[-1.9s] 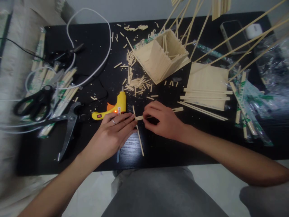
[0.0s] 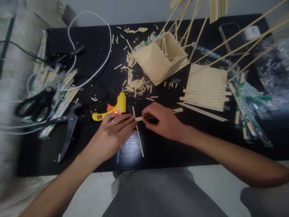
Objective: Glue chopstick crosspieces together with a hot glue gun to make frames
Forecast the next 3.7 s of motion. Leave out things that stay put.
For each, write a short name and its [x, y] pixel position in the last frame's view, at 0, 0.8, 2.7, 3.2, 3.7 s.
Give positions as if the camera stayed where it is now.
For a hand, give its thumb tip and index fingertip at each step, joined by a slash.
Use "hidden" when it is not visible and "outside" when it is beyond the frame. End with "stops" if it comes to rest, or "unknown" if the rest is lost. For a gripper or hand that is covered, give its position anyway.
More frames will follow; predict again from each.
yellow hot glue gun: [118, 108] [118, 108] [111, 118] [111, 118] [115, 118]
left hand: [135, 130]/[141, 123] [135, 130]/[139, 124] [112, 123]/[104, 128] [111, 124]/[104, 129] [117, 123]/[108, 129]

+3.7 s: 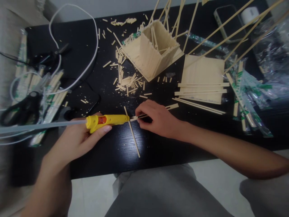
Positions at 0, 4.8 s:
left hand: [108, 126]/[101, 132] [112, 127]/[109, 131]

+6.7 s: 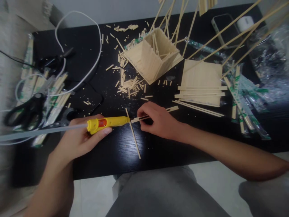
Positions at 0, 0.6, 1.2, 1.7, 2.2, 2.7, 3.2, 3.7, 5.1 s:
yellow hot glue gun: [107, 122] [107, 122] [108, 123] [108, 123] [114, 122] [111, 121] [115, 122] hidden [104, 106]
left hand: [110, 128]/[106, 131] [108, 128]/[106, 131] [109, 129]/[106, 131] [108, 128]/[106, 131] [115, 128]/[112, 129] [114, 128]/[111, 131] [115, 129]/[113, 130] unknown

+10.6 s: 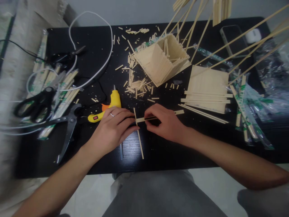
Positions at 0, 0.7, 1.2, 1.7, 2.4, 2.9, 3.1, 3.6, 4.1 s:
left hand: [137, 127]/[137, 121] [138, 122]/[139, 120] [139, 121]/[139, 121] [139, 121]/[139, 120] [138, 121]/[139, 120] [131, 121]/[133, 120] [134, 123]/[135, 119] stops

